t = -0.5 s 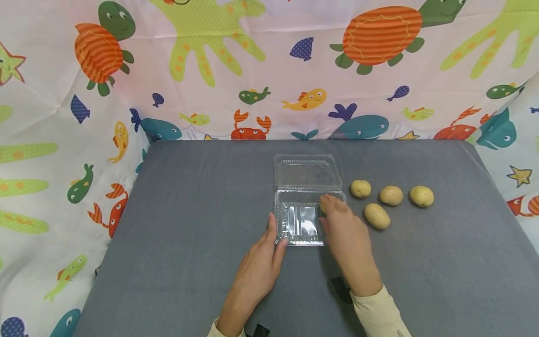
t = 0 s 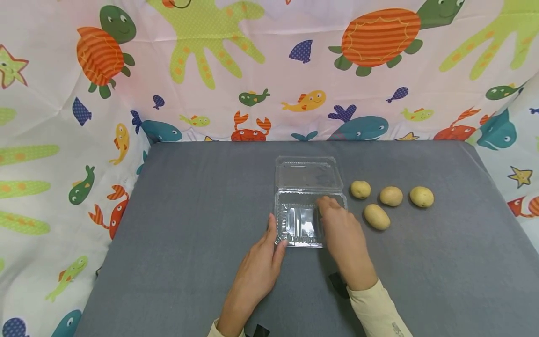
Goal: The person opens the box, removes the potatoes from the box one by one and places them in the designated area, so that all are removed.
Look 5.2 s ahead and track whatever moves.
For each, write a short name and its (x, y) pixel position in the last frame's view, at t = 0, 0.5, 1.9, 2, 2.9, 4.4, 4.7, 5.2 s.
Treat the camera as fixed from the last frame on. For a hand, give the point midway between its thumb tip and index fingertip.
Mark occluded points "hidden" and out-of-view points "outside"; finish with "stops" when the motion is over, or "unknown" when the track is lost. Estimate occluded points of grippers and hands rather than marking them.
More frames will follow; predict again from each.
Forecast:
small yellow potato: (324, 209) (323, 210) (314, 209) (315, 208) (331, 205) (365, 201) (377, 201) (390, 203)
right hand: (323, 211) (320, 212) (311, 208) (312, 207) (328, 204) (363, 199) (374, 198) (388, 200)

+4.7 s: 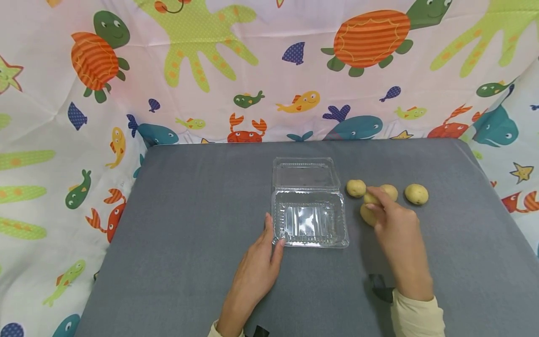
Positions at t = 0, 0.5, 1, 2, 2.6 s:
small yellow potato: (371, 199) (385, 201) (395, 205) (402, 211) (401, 216)
right hand: (369, 196) (382, 198) (393, 200) (397, 205) (394, 212)

